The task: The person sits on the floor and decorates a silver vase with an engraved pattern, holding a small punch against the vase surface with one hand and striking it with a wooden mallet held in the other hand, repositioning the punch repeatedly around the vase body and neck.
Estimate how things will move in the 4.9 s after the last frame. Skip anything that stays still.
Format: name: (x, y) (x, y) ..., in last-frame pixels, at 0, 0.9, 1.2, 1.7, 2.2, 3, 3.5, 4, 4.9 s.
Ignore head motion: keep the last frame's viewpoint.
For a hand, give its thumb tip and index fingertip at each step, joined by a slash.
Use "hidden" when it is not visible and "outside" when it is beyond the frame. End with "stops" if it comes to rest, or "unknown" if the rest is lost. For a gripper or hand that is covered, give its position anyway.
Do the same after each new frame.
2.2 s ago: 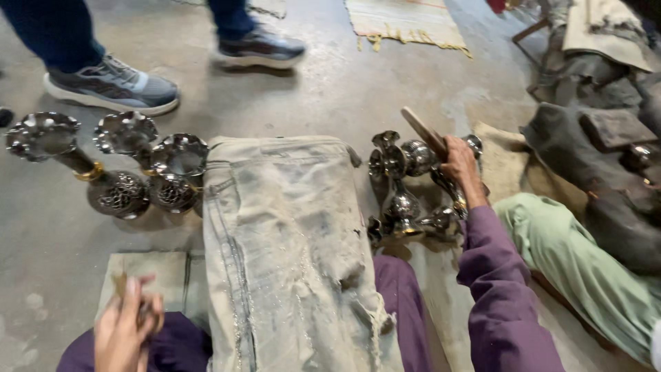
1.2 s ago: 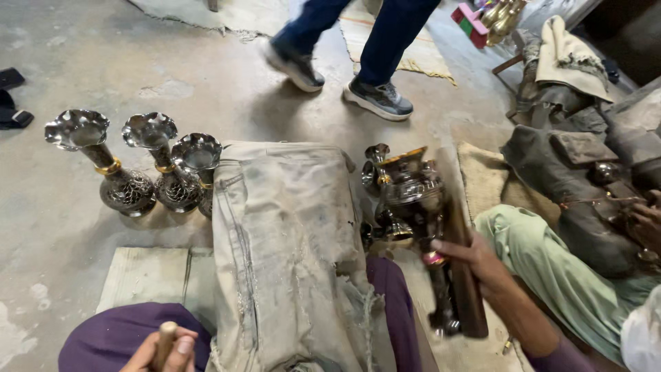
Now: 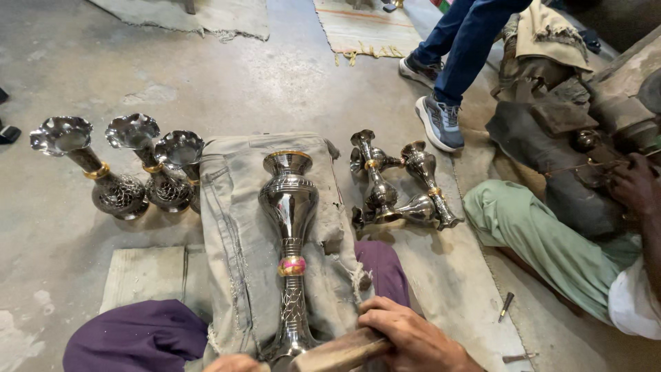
long wooden mallet stick: (346, 352) (395, 221) (418, 230) (408, 236) (424, 288) (364, 213) (386, 188) (408, 126) (376, 110)
small metal engraving punch: (225, 330) (159, 277) (187, 291) (146, 251) (246, 161) (284, 159) (303, 158) (309, 159) (288, 155)
thin grey rope: hidden (281, 245) (303, 254) stops
left hand: (264, 362)/(271, 348) (182, 285)/(178, 272) (212, 287)/(212, 270) (156, 253)/(161, 241) (257, 178)/(247, 142) (289, 180)/(282, 143) (298, 180)/(303, 143) (300, 183)/(308, 143) (297, 178)/(286, 139)
right hand: (379, 352)/(359, 321) (393, 248)/(379, 222) (402, 246)/(403, 220) (386, 234)/(390, 227) (406, 283)/(401, 266) (366, 264)/(372, 235) (404, 218)/(399, 175) (432, 173)/(430, 118) (422, 144)/(395, 85)

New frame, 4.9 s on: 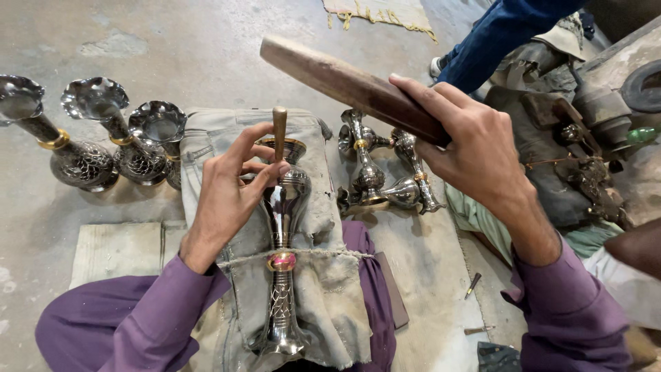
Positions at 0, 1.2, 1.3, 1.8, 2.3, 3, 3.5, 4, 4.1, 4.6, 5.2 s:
long wooden mallet stick: (377, 98) (378, 108) (339, 76) (348, 98) (377, 142) (372, 85) (375, 105) (394, 118) (373, 134) (400, 137) (426, 169)
small metal engraving punch: (279, 139) (262, 149) (261, 149) (267, 159) (270, 135) (282, 135) (291, 140) (301, 147) (303, 150) (314, 161) (264, 135)
left hand: (288, 165)/(277, 123) (279, 172)/(255, 137) (278, 171)/(254, 136) (281, 180)/(263, 145) (282, 163)/(267, 123) (287, 163)/(281, 123) (289, 167)/(287, 128) (291, 175)/(302, 133) (291, 177)/(305, 136) (299, 184)/(318, 145) (271, 163)/(263, 124)
right hand: (421, 138)/(402, 75) (394, 115)/(355, 67) (389, 114)/(357, 65) (393, 134)/(370, 79) (399, 160)/(374, 121) (398, 135)/(371, 81) (398, 153)/(382, 96) (413, 169)/(402, 111) (414, 166)/(402, 111) (408, 187)/(418, 134) (380, 238)/(397, 190)

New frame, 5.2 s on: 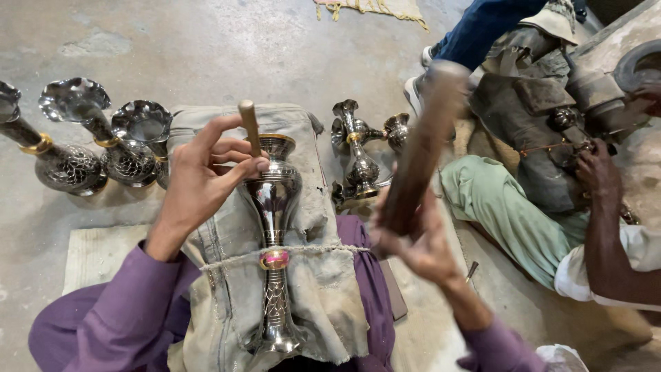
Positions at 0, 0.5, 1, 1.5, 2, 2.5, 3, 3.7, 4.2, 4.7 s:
long wooden mallet stick: (418, 160) (393, 134) (365, 96) (317, 81) (319, 91) (341, 94) (367, 135) (370, 158) (380, 117) (352, 72)
small metal engraving punch: (252, 131) (285, 141) (273, 137) (240, 141) (230, 145) (266, 136) (281, 149) (303, 170) (289, 159) (263, 150)
left hand: (261, 160)/(250, 120) (271, 166)/(284, 126) (270, 169)/(274, 127) (256, 165)/(233, 127) (253, 168)/(224, 134) (271, 165)/(262, 123) (276, 173)/(283, 129) (286, 191)/(308, 162) (277, 183)/(291, 143) (266, 172)/(259, 134)
right hand: (374, 232)/(390, 182) (388, 204)/(401, 155) (408, 145)/(392, 81) (373, 103)/(321, 35) (355, 97)/(293, 43) (376, 137)/(364, 72) (413, 159)/(400, 102) (407, 184)/(405, 139) (409, 164)/(399, 114) (392, 124)/(356, 57)

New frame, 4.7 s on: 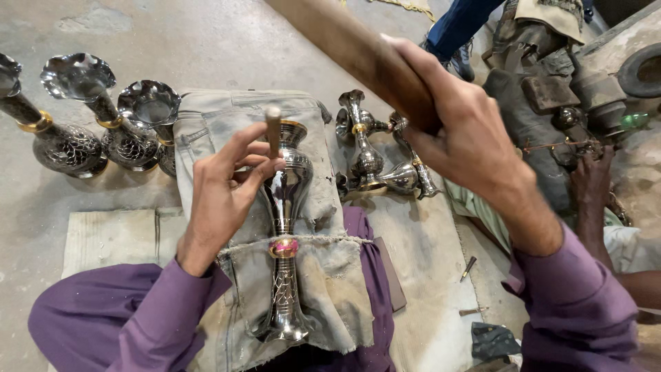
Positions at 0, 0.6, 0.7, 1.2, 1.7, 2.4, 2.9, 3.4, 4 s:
long wooden mallet stick: (372, 60) (368, 92) (332, 76) (393, 148) (382, 109) (408, 169) (368, 173) (373, 77) (365, 79)
small metal engraving punch: (274, 136) (241, 148) (243, 145) (288, 138) (299, 149) (318, 168) (270, 125) (268, 126) (287, 120)
left hand: (276, 160)/(271, 120) (264, 165)/(235, 135) (266, 166)/(238, 136) (285, 162)/(286, 120) (288, 169)/(296, 131) (295, 184)/(317, 157) (288, 149)/(264, 109) (286, 152)/(262, 115) (292, 148)/(284, 108)
right hand: (407, 115)/(378, 44) (374, 86)/(310, 33) (377, 86)/(314, 36) (406, 162)/(378, 120) (414, 157)/(410, 93) (407, 190)/(426, 154) (400, 204)/(386, 157) (413, 121)/(395, 45) (415, 125)/(392, 60)

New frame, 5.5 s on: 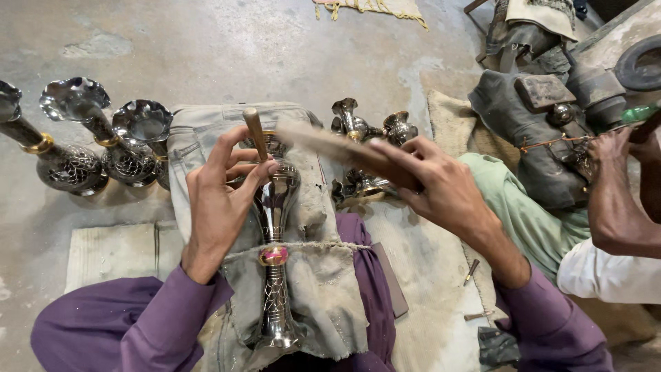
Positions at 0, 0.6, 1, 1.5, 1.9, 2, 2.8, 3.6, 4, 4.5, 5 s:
long wooden mallet stick: (367, 158) (330, 93) (290, 89) (350, 105) (393, 125) (366, 149) (379, 157) (357, 121) (315, 109) (344, 104) (356, 121)
small metal engraving punch: (257, 136) (252, 144) (249, 154) (283, 147) (310, 161) (314, 160) (277, 151) (254, 160) (245, 158) (259, 150) (276, 160)
left hand: (273, 162)/(254, 126) (271, 167)/(246, 134) (270, 171)/(242, 141) (279, 170)/(280, 132) (295, 182)/(312, 146) (297, 184)/(318, 148) (281, 170)/(282, 130) (268, 174)/(245, 141) (267, 176)/(238, 144) (268, 171)/(260, 137) (267, 182)/(271, 143)
right hand: (399, 190)/(378, 139) (381, 109)/(340, 51) (363, 117)/(329, 64) (393, 143)/(377, 87) (400, 179)/(402, 130) (399, 189)/(401, 144) (399, 199)/(402, 157) (369, 117)/(331, 84) (366, 130)/(324, 80) (399, 150)/(374, 88) (403, 157)/(391, 99)

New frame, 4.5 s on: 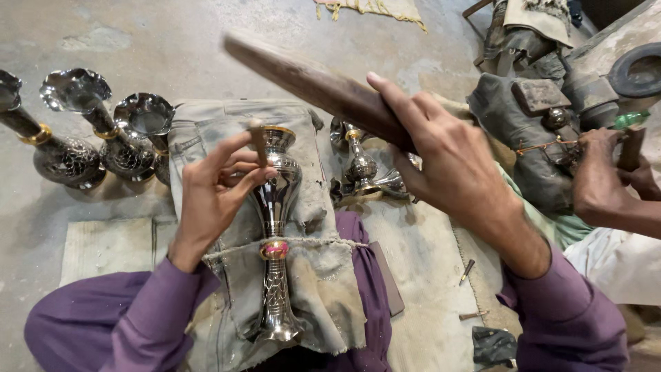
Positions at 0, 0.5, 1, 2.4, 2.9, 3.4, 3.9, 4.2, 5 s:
long wooden mallet stick: (346, 101) (358, 118) (361, 125) (354, 137) (369, 149) (352, 126) (351, 120) (371, 125) (371, 158)
small metal engraving punch: (260, 146) (277, 155) (266, 152) (258, 161) (259, 165) (266, 152) (285, 153) (294, 159) (291, 167)
left hand: (269, 167)/(261, 133) (267, 177)/(272, 139) (267, 172)/(259, 138) (265, 178)/(252, 149) (267, 178)/(253, 149) (272, 172)/(263, 137) (279, 175)/(282, 139) (283, 182)/(291, 143) (279, 186)/(287, 150)
right hand: (399, 148)/(377, 86) (403, 155)/(393, 97) (382, 139)/(354, 94) (372, 143)/(349, 103) (392, 154)/(370, 118) (388, 157)/(377, 115) (395, 154)/(386, 112) (394, 173)/(393, 118) (397, 176)/(394, 137)

